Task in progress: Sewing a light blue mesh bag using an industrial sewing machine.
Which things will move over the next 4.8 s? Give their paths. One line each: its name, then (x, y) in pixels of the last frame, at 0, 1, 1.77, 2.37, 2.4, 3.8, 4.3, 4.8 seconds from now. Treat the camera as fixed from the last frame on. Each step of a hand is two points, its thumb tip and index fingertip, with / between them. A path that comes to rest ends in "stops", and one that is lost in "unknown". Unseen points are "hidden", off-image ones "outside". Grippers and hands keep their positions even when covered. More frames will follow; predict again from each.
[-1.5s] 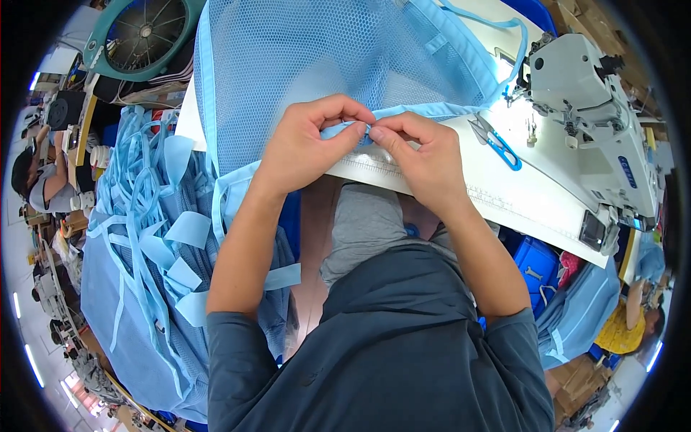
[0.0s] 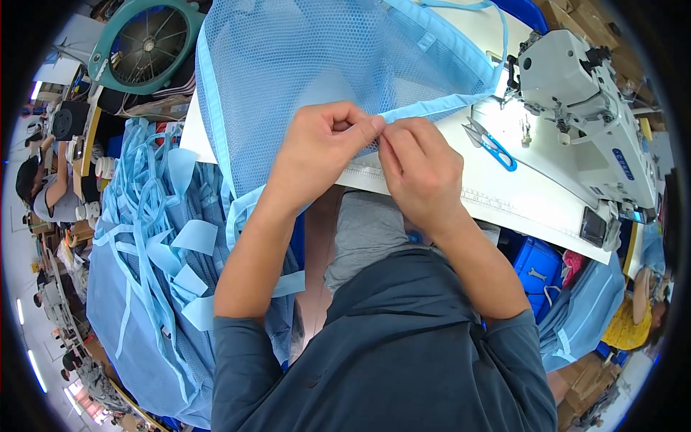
light blue mesh bag: (318, 73) (321, 61) (323, 53) (324, 51) (323, 51) (325, 52) (362, 87) (381, 97)
blue-handled thread snips: (492, 146) (492, 146) (492, 146) (492, 146) (492, 146) (512, 151) (562, 172) (562, 172)
left hand: (371, 122)/(373, 132) (354, 128)/(351, 135) (365, 130)/(359, 132) (363, 131)/(359, 138) (362, 131)/(360, 138) (366, 129)/(356, 126) (422, 173)/(425, 169) (447, 178)/(447, 171)
right hand: (381, 141)/(386, 138) (370, 130)/(380, 132) (377, 122)/(383, 120) (379, 132)/(380, 125) (379, 132)/(380, 124) (522, 176)/(524, 162) (477, 174)/(474, 159) (473, 167)/(466, 139)

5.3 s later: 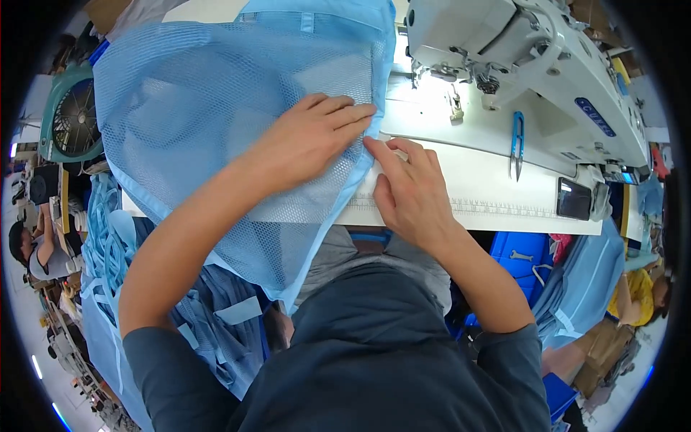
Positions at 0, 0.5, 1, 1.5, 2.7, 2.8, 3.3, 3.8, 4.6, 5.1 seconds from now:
light blue mesh bag: (250, 130) (242, 158) (244, 153) (255, 139) (283, 98) (284, 97) (283, 98) (289, 92) (286, 95) (283, 96)
left hand: (341, 141)/(367, 119) (361, 137)/(367, 115) (366, 130)/(368, 113) (375, 99)/(376, 84) (400, 77)/(400, 67) (399, 79)/(400, 70) (400, 81)/(399, 72) (403, 126)/(409, 104) (398, 129)/(414, 103) (396, 126)/(415, 101)
right hand: (384, 181)/(373, 144) (375, 174)/(376, 148) (380, 176)/(379, 151) (390, 156)/(388, 134) (419, 128)/(425, 127) (419, 128)/(427, 130) (423, 131)/(422, 108) (431, 127)/(439, 117) (421, 130)/(428, 112) (421, 128)/(423, 106)

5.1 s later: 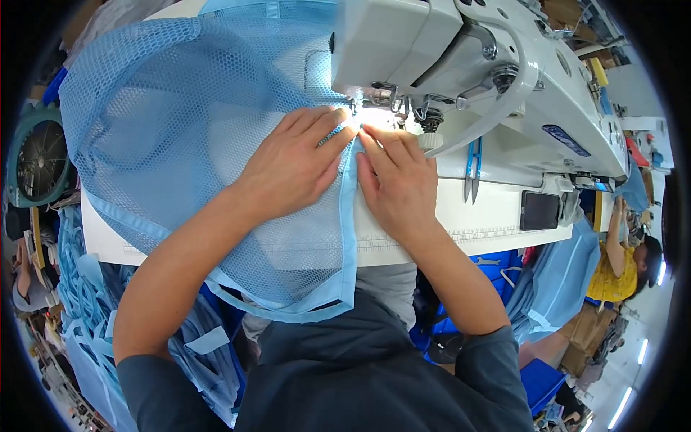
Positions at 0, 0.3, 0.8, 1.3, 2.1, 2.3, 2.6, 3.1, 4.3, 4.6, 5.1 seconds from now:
left hand: (332, 158)/(351, 129) (333, 158)/(353, 127) (330, 156)/(349, 125) (336, 155)/(350, 128) (332, 152)/(350, 124) (329, 160)/(346, 130) (333, 164)/(350, 134) (336, 167)/(353, 137) (341, 152)/(357, 124) (341, 154)/(353, 127) (350, 154)/(355, 130)
right hand: (360, 159)/(361, 133) (361, 158)/(362, 132) (360, 156)/(359, 132) (363, 156)/(364, 133) (365, 152)/(365, 129) (363, 152)/(363, 129) (361, 153)/(365, 132) (360, 155)/(361, 134) (364, 140)/(362, 123) (369, 142)/(371, 134) (377, 141)/(382, 135)

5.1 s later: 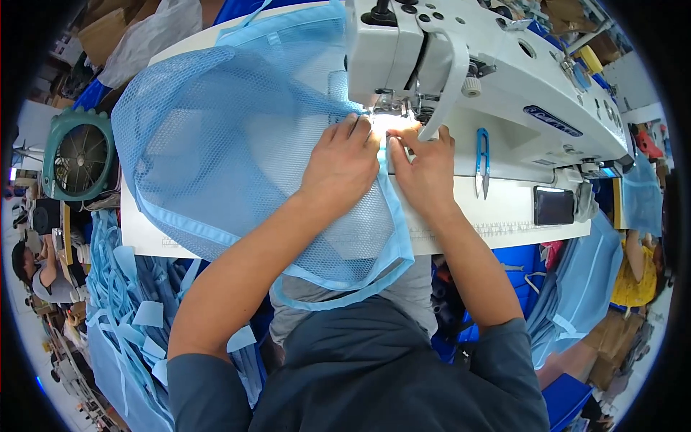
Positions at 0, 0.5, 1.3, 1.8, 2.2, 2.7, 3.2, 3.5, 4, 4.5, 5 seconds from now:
light blue mesh bag: (254, 153) (254, 159) (263, 177) (263, 105) (280, 119) (284, 95) (287, 100) (282, 102) (284, 98) (282, 94) (284, 87)
blue-handled thread snips: (483, 162) (483, 162) (483, 162) (482, 181) (491, 171) stops
left hand: (369, 158)/(372, 137) (374, 160)/(376, 139) (378, 168)/(359, 130) (334, 150)/(350, 121) (355, 157)/(360, 123) (345, 142)/(357, 117) (350, 145)/(361, 121) (343, 141)/(358, 121) (342, 138)/(357, 122) (344, 133)/(357, 118) (342, 132)/(354, 114)
right hand: (392, 146)/(396, 140) (394, 142)/(400, 141) (485, 147)/(488, 132) (492, 144)/(496, 129) (435, 82)/(428, 104) (440, 115)/(444, 136) (398, 138)/(401, 128) (384, 150)/(381, 132) (384, 148)/(379, 129) (383, 146)/(380, 127) (401, 136)/(403, 129)

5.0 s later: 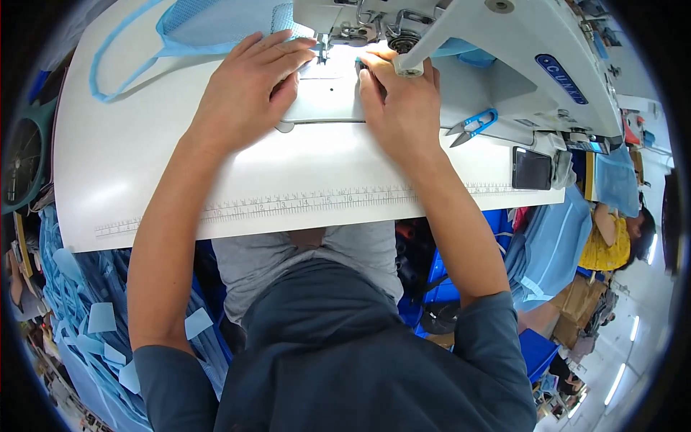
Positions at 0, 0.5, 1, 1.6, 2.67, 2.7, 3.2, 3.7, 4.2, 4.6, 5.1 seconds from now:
light blue mesh bag: (218, 24) (217, 25) (235, 25) (161, 115) (171, 124) (171, 124) (169, 120) (171, 124) (169, 120) (182, 88) (133, 76)
left hand: (289, 73)/(306, 52) (289, 72)/(307, 52) (203, 50)/(207, 25) (299, 107)/(293, 88) (310, 113)/(315, 85) (310, 113)/(314, 85) (315, 110)/(320, 80) (314, 107)/(317, 77) (314, 104)/(314, 77) (324, 95)/(332, 74) (201, 143)/(218, 119)
right hand: (364, 79)/(367, 71) (361, 81)/(366, 69) (363, 92)/(370, 73) (339, 219)/(340, 181) (349, 203)/(334, 172) (347, 202)/(333, 172) (358, 197)/(341, 166) (358, 193)/(342, 163) (352, 193)/(341, 159) (355, 190)/(352, 154) (428, 178)/(431, 152)

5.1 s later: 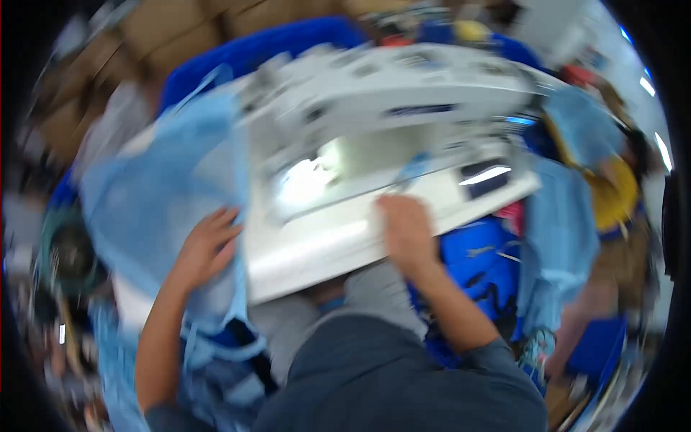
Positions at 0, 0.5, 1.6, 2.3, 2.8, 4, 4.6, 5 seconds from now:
light blue mesh bag: (178, 200) (170, 237) (102, 264) (96, 265) (90, 267) (109, 251) (109, 245) (103, 247)
blue-handled thread snips: (410, 171) (410, 171) (410, 171) (410, 171) (410, 171) (401, 167) (261, 235) (162, 259)
left hand: (234, 242)/(242, 225) (222, 288)/(219, 264) (141, 300)/(147, 299) (138, 300)/(146, 289) (129, 298)/(138, 278) (151, 303)/(154, 264) (148, 300)/(156, 261) (144, 303)/(151, 263)
right hand: (385, 225)/(377, 207) (258, 243)/(229, 238) (145, 240)/(158, 235) (138, 272)/(142, 262) (139, 285)/(127, 283) (417, 169)/(404, 156) (261, 245)/(257, 225) (170, 276)/(172, 250)

